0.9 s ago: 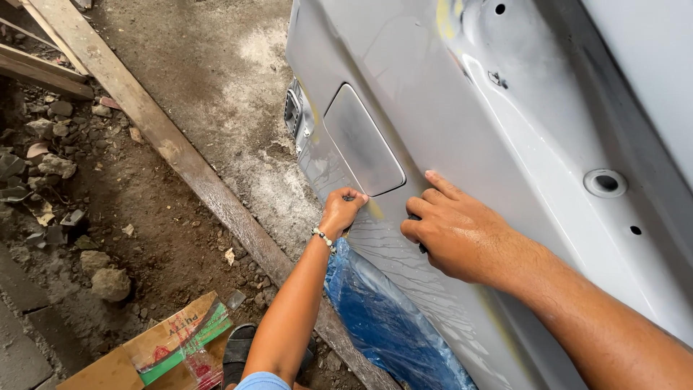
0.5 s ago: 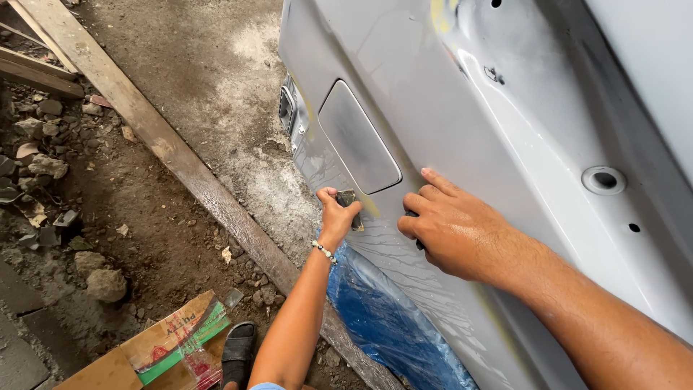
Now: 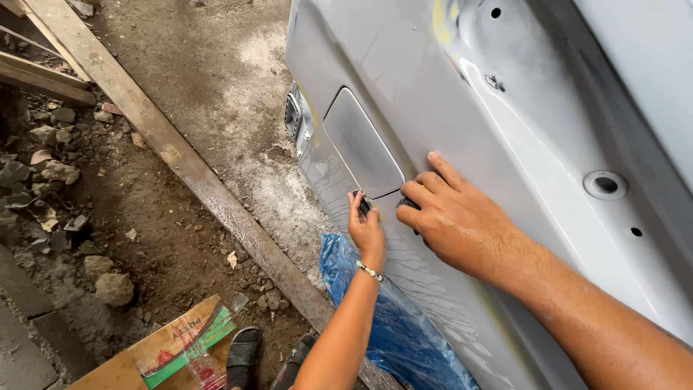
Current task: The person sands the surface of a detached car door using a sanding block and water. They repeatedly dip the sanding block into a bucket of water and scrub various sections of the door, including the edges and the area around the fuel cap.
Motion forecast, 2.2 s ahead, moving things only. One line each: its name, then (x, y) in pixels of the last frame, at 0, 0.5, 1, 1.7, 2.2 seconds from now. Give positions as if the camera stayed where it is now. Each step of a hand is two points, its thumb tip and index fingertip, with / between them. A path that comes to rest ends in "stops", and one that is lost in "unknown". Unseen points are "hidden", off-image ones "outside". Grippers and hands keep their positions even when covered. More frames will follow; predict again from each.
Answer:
left hand: (372, 210)/(360, 192) (371, 209)/(362, 203) (375, 212)/(367, 205) (369, 207)/(362, 205) (375, 216)/(375, 218)
right hand: (428, 219)/(414, 218) (431, 218)/(416, 218) (431, 218)/(417, 220) (432, 223)/(430, 228) (431, 226)/(428, 226)

